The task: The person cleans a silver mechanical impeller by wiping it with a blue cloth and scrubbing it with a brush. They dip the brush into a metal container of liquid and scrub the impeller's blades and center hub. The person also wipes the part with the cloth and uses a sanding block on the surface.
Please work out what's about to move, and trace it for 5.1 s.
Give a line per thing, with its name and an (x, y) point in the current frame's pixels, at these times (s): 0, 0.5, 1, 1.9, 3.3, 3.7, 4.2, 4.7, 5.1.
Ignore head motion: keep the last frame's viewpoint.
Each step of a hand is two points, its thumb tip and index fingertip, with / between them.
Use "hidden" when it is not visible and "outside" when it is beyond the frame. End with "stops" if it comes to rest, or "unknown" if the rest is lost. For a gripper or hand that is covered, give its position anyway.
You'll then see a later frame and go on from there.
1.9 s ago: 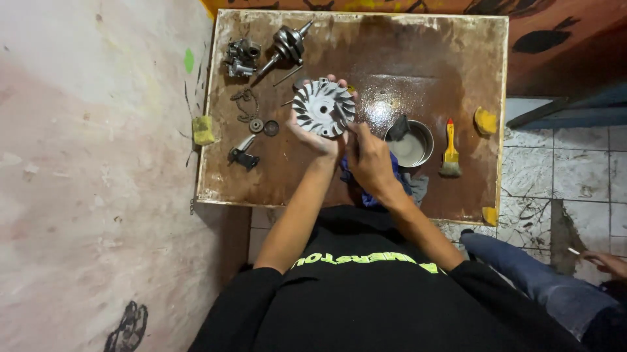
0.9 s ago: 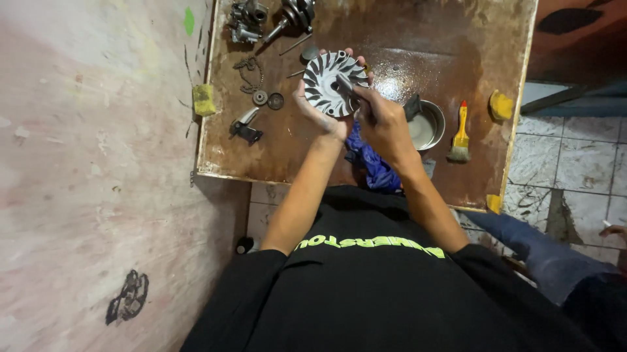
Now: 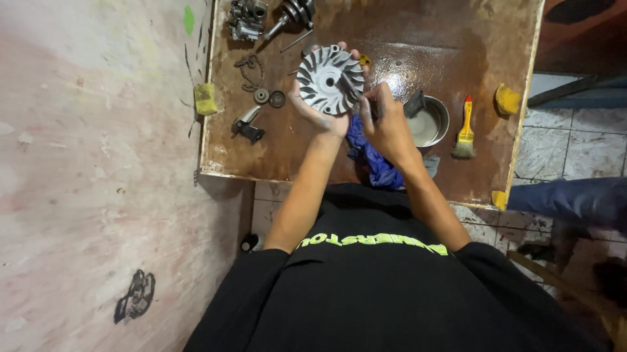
silver finned impeller: (330, 81) (322, 77) (328, 77) (321, 72) (321, 76) (321, 82) (324, 70) stops
small dark scrub brush: (357, 93) (366, 83) (362, 91) (346, 91) (342, 92) (338, 96) (357, 83) (348, 70) (344, 75)
left hand: (293, 78)/(319, 46) (286, 70)/(317, 41) (293, 69)/(324, 40) (285, 76)/(304, 35) (295, 89)/(300, 44) (300, 99)/(297, 55) (323, 89)/(302, 37) (307, 67)/(333, 30) (295, 65)/(323, 33)
right hand: (363, 100)/(369, 98) (376, 93)/(379, 90) (365, 97)/(369, 90) (354, 100)/(358, 98) (354, 110)/(347, 89) (345, 111)/(342, 88) (376, 94)/(375, 89) (357, 104)/(356, 72) (356, 107)/(349, 79)

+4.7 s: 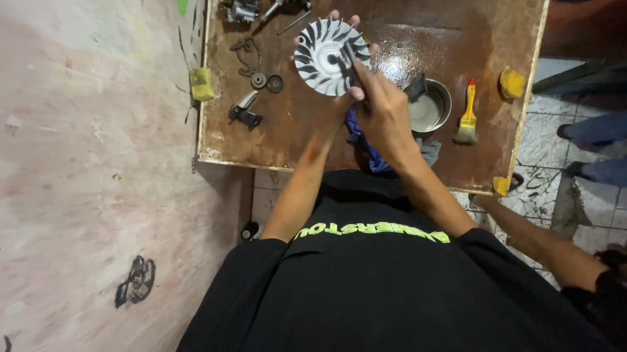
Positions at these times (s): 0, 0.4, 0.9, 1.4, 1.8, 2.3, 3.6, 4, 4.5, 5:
silver finned impeller: (331, 58) (327, 57) (315, 62) (315, 63) (319, 66) (319, 59) (290, 50) (304, 62) (307, 64) (301, 69)
small dark scrub brush: (351, 62) (347, 67) (346, 82) (342, 79) (347, 81) (345, 71) (329, 96) (328, 77) (331, 77) (326, 80)
left hand: (308, 58)/(335, 19) (296, 55)/(325, 22) (271, 90)/(285, 41) (299, 92)/(299, 24) (310, 97)/(306, 25) (321, 105)/(285, 47) (251, 63)/(272, 15) (270, 75)/(290, 25) (277, 85)/(288, 31) (278, 93)/(270, 41)
right hand: (359, 97)/(359, 63) (359, 100)/(352, 71) (362, 109)/(352, 86) (354, 106)/(350, 80) (358, 102)/(352, 88) (361, 94)/(357, 72) (345, 117)/(342, 102) (343, 102)/(336, 83) (345, 97)/(341, 84) (340, 103)/(336, 86)

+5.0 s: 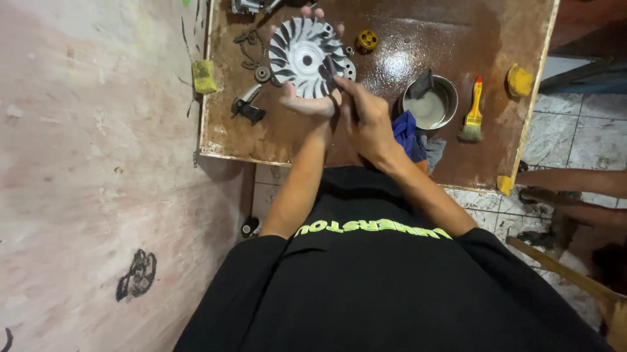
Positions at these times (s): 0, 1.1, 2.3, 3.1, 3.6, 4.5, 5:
silver finned impeller: (307, 59) (299, 65) (299, 56) (283, 70) (279, 130) (288, 117) (293, 107)
small dark scrub brush: (332, 71) (319, 85) (325, 62) (426, 102) (418, 102) (423, 100) (423, 100)
blue cloth: (406, 134) (406, 134) (406, 134) (406, 134) (406, 134) (403, 96) (417, 94)
grey and orange rag: (429, 154) (429, 154) (429, 154) (429, 154) (429, 154) (399, 135) (409, 132)
left hand: (283, 83)/(275, 28) (289, 92)/(300, 75) (269, 68)/(269, 44) (249, 84)/(256, 49) (243, 138)/(259, 111) (250, 121)/(267, 98) (254, 109)/(276, 86)
right hand: (346, 95)/(342, 78) (336, 101)/(328, 87) (338, 86)/(332, 71) (423, 108)/(432, 104) (422, 100)/(435, 89) (420, 138)/(430, 119) (423, 148)/(438, 118)

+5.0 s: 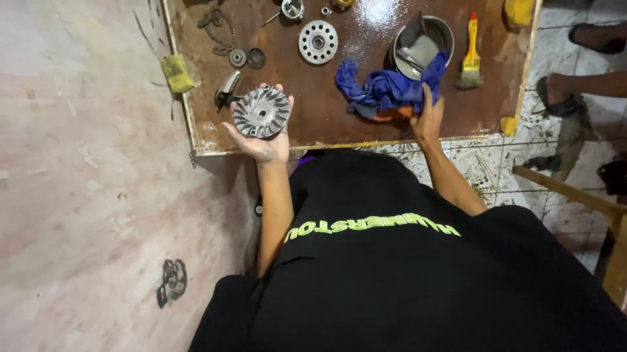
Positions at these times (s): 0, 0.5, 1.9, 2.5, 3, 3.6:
silver finned impeller: (262, 112) (263, 106) (271, 108) (265, 113) (253, 113) (274, 97)
blue cloth: (392, 86) (414, 69) (375, 47) stops
grey and orange rag: (394, 113) (415, 97) (409, 81) (410, 61) (411, 37) (428, 72)
round metal bowl: (423, 46) (431, 28) (413, 2) stops
left hand: (220, 124)/(238, 93) (220, 114)/(249, 79) (228, 119)/(245, 95) (222, 121)/(240, 95) (210, 123)/(236, 91) (230, 100)/(251, 74)
right hand: (415, 117)/(427, 82) (427, 100)/(458, 63) (420, 82)/(436, 69) outside outside (451, 77)/(455, 63)

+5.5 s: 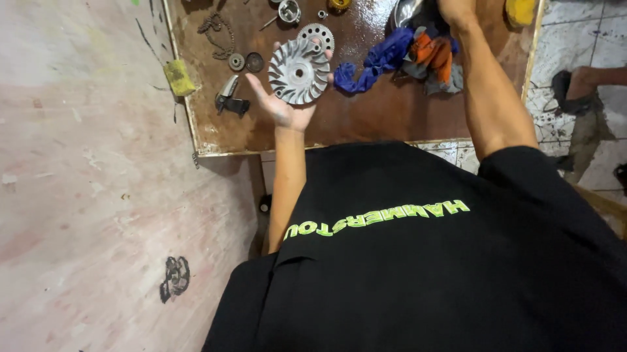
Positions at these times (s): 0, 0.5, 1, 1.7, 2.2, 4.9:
silver finned impeller: (299, 72) (300, 80) (299, 88) (298, 84) (289, 88) (310, 76)
blue cloth: (377, 59) (377, 59) (387, 69) (399, 81) (418, 94) (400, 93)
grey and orange rag: (431, 59) (438, 78) (432, 54) stops
left hand: (243, 72)/(282, 34) (247, 78)/(282, 46) (252, 87)/(281, 58) (248, 81)/(278, 51) (241, 88)/(271, 59) (275, 68)/(300, 52)

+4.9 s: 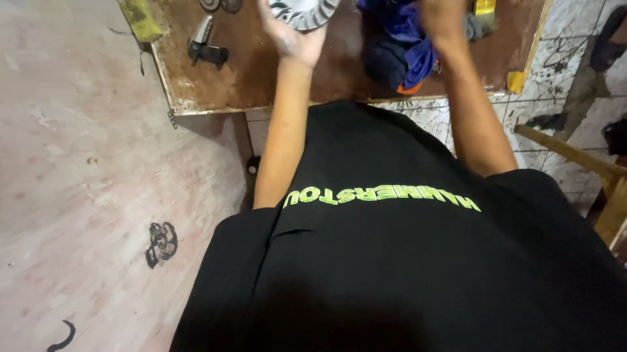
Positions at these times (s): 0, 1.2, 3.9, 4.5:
silver finned impeller: (303, 8) (267, 8) (349, 53) (332, 51)
blue cloth: (407, 34) (391, 46) hidden hidden
grey and orange rag: (397, 66) (450, 44) (404, 69) (404, 69)
left hand: outside outside (301, 20)/(347, 17) (276, 21)/(321, 11)
right hand: outside (400, 74)/(409, 55) unknown

